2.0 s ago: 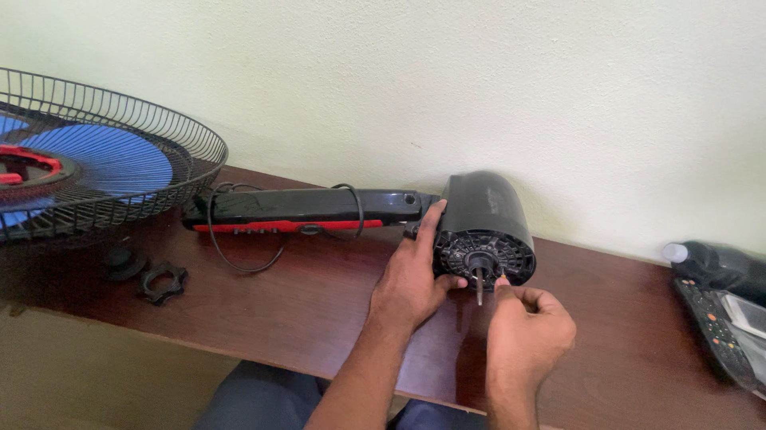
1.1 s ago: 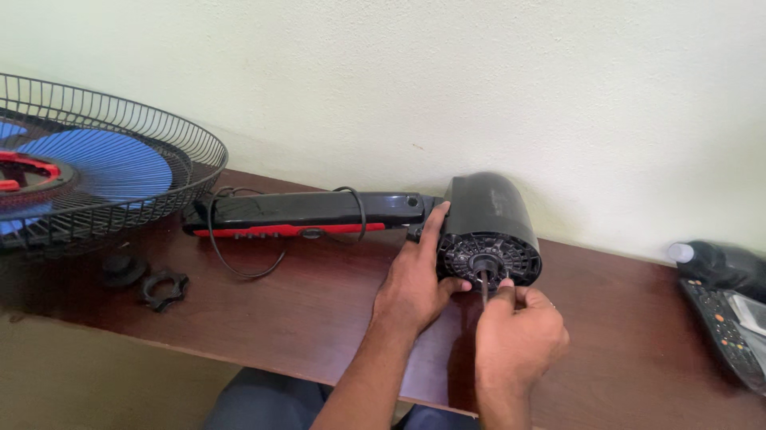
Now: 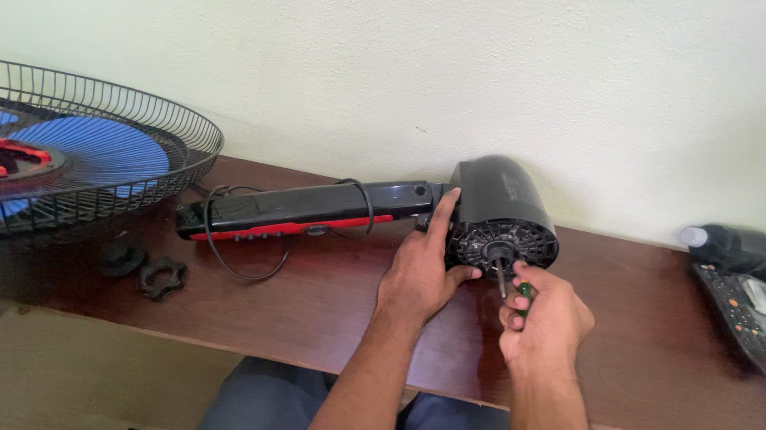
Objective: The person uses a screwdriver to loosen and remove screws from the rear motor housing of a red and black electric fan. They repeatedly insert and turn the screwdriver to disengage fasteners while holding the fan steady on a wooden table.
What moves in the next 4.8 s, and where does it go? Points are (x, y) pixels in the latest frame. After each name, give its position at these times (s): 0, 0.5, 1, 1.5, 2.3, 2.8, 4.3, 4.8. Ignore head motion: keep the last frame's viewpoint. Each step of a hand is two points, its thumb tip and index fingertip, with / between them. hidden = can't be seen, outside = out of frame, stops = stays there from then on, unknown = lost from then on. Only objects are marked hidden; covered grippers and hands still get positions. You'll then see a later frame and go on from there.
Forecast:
green and yellow screwdriver: (523, 290) (524, 268) (525, 291) (562, 288) (555, 276) (465, 279) stops
left hand: (477, 279)/(451, 189) (477, 280)/(450, 190) (481, 280)/(451, 187) (473, 266)/(451, 196) (469, 287)/(454, 193) (460, 276)/(450, 196) (458, 255)/(455, 187) (456, 250)/(452, 192)
right hand: (523, 268)/(533, 278) (527, 269)/(521, 277) (524, 278)/(532, 283) (550, 271)/(555, 263) (550, 288)/(548, 269) (472, 286)/(460, 278) (471, 285)/(454, 300) (482, 277)/(457, 278)

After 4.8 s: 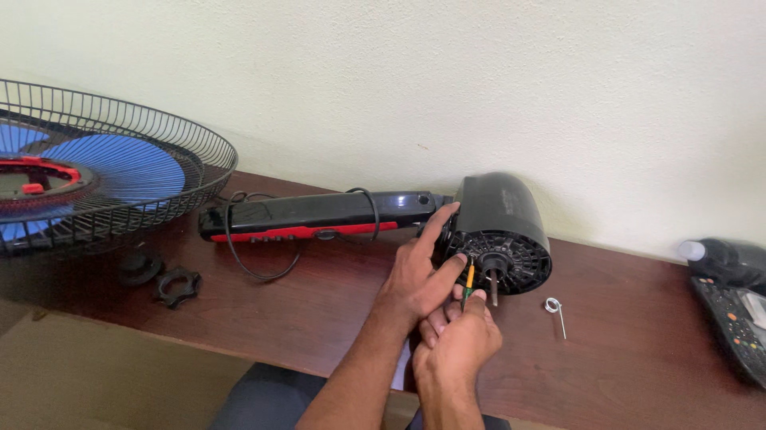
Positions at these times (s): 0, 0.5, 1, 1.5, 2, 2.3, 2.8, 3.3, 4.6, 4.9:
green and yellow screwdriver: (469, 284) (470, 280) (474, 271) (471, 275) (472, 277) (487, 280) (513, 286) (520, 288) stops
left hand: (457, 258)/(453, 202) (460, 255)/(455, 200) (456, 253)/(456, 204) (459, 248)/(455, 199) (456, 249)/(452, 197) (461, 252)/(453, 198) (470, 255)/(450, 194) (472, 255)/(450, 194) (471, 267)/(448, 192) (472, 268)/(450, 193)
right hand: (484, 286)/(459, 286) (467, 278)/(447, 288) (473, 278)/(459, 288) (482, 279)/(470, 285) (469, 283)/(466, 290) (483, 290)/(476, 299) (514, 298)/(512, 303) (521, 295)/(519, 299) (531, 288)/(514, 304) (528, 282)/(542, 297)

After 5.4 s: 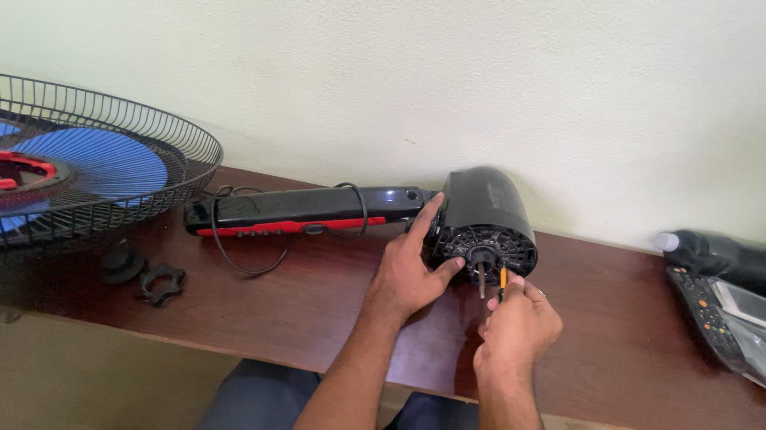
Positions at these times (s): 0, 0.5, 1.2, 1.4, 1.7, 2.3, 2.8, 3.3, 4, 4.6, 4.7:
green and yellow screwdriver: (503, 284) (504, 275) (505, 278) (503, 284) (503, 287) (511, 288) (507, 279) (507, 288) (543, 287) (550, 295) (550, 296)
left hand: (463, 263)/(441, 188) (462, 263)/(441, 189) (462, 264)/(441, 190) (464, 263)/(443, 190) (463, 263)/(441, 192) (466, 261)/(444, 188) (463, 263)/(441, 189) (465, 263)/(442, 190) (470, 295)/(447, 195) (468, 287)/(448, 199) (468, 287)/(446, 199)
right hand: (516, 275)/(502, 275) (509, 279)/(499, 288) (509, 279)/(516, 279) (514, 277)/(523, 278) (507, 276)/(530, 278) (528, 282)/(527, 284) (512, 283)/(517, 286) (523, 284)/(512, 283) (487, 266)/(532, 275) (471, 274)/(538, 284) (473, 271)/(541, 283)

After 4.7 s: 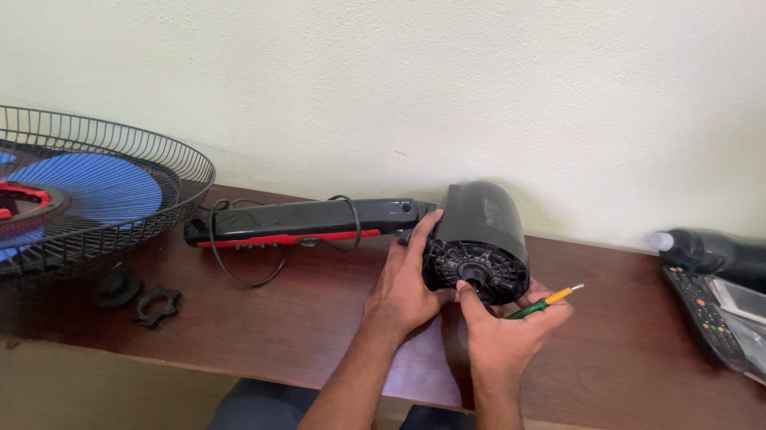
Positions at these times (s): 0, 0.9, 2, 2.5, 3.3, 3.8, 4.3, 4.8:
green and yellow screwdriver: (542, 303) (554, 294) (544, 283) (547, 283) (511, 297) (509, 305) (502, 304) (502, 293)
left hand: (460, 297)/(435, 209) (458, 282)/(432, 206) (440, 263)/(422, 210) (477, 292)/(499, 261) (477, 287)/(503, 260) (477, 285)/(502, 255) stops
right hand: (465, 280)/(533, 290) (508, 278)/(538, 285) (493, 281)/(528, 282) (497, 280)/(533, 283) (509, 295)/(517, 298) (501, 297)/(512, 291) (493, 297)/(505, 290) (509, 284)/(509, 294)

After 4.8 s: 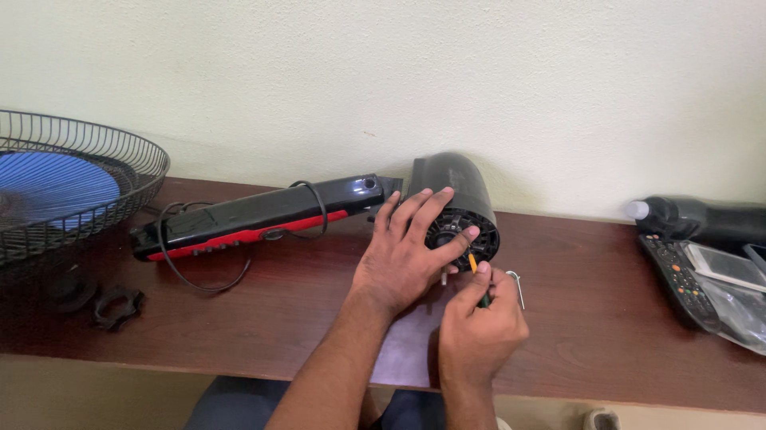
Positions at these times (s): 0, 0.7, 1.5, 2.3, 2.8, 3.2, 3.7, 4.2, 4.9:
green and yellow screwdriver: (476, 274) (472, 277) (469, 265) (468, 262) (469, 285) (468, 263) (471, 271) (467, 260) (472, 277)
left hand: (453, 272)/(473, 236) (464, 255)/(473, 215) (456, 268)/(456, 201) (451, 262)/(456, 199) (443, 262)/(455, 202) (448, 267)/(455, 202) (445, 258)/(460, 204) (451, 271)/(456, 203) (446, 258)/(462, 204)
right hand: (483, 265)/(484, 274) (462, 263)/(476, 269) (466, 264)/(471, 275) (460, 263)/(466, 267) (473, 254)/(470, 262) (465, 263)/(471, 269) (475, 253)/(468, 261) (467, 261)/(475, 265) (476, 259)/(474, 267)

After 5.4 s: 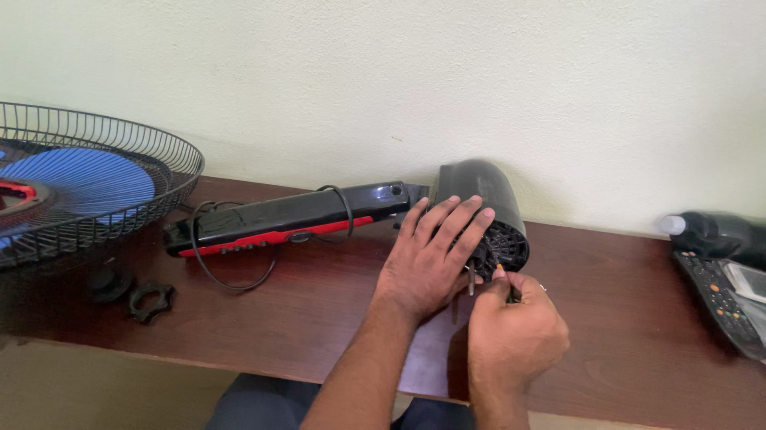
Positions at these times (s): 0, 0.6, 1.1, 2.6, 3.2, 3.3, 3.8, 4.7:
green and yellow screwdriver: (505, 281) (502, 271) (499, 279) (502, 289) (489, 260) (486, 261) (490, 270) (493, 261)
left hand: (482, 280)/(489, 209) (475, 267)/(488, 210) (479, 281)/(489, 211) (480, 278)/(477, 201) (473, 275)/(460, 199) stops
right hand: (502, 275)/(510, 278) (504, 269)/(504, 267) (495, 279)/(509, 264) (517, 279)/(507, 285) (490, 269)/(494, 270) (489, 270)/(491, 272) (488, 265)/(492, 267) (513, 259)/(512, 256)

